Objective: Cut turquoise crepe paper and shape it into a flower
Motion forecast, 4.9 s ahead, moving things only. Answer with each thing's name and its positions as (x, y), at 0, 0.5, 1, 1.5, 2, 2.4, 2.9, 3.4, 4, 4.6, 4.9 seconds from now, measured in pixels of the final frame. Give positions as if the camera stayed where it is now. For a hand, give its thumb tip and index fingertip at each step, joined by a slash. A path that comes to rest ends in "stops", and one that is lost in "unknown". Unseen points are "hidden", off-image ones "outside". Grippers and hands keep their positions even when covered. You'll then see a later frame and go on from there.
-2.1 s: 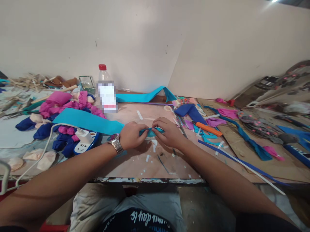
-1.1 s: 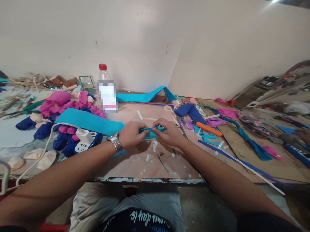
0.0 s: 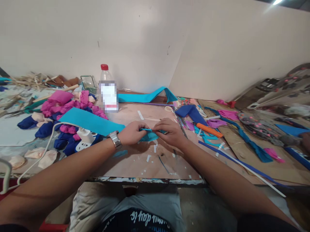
left hand: (147, 132)/(150, 134) (152, 131)/(153, 130) (149, 131)/(152, 132) (148, 130)/(149, 129) (152, 129)/(149, 129) (152, 130)/(150, 128) (151, 130)/(151, 129) (152, 128)/(151, 132) (151, 130)/(150, 131) (152, 128)/(149, 134) (153, 128)/(149, 133)

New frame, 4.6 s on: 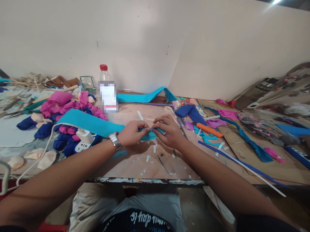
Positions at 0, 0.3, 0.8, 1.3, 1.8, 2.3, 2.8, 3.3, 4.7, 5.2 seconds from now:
left hand: (151, 128)/(148, 134) (152, 128)/(149, 134) (152, 128)/(152, 131) (151, 130)/(151, 131) (151, 130)/(150, 130) (151, 131)/(150, 132) (150, 131)/(149, 132) (151, 132)/(150, 133) (145, 130)/(145, 134) (144, 132)/(147, 135)

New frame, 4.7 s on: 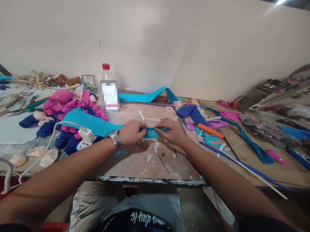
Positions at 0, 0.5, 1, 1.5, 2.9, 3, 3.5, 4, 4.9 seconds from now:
left hand: (147, 130)/(147, 134) (146, 132)/(148, 135) (148, 132)/(148, 136) (152, 130)/(150, 134) (152, 133)/(149, 134) (152, 133)/(150, 134) (152, 134)/(151, 135) (150, 133)/(148, 137) (144, 132)/(149, 134)

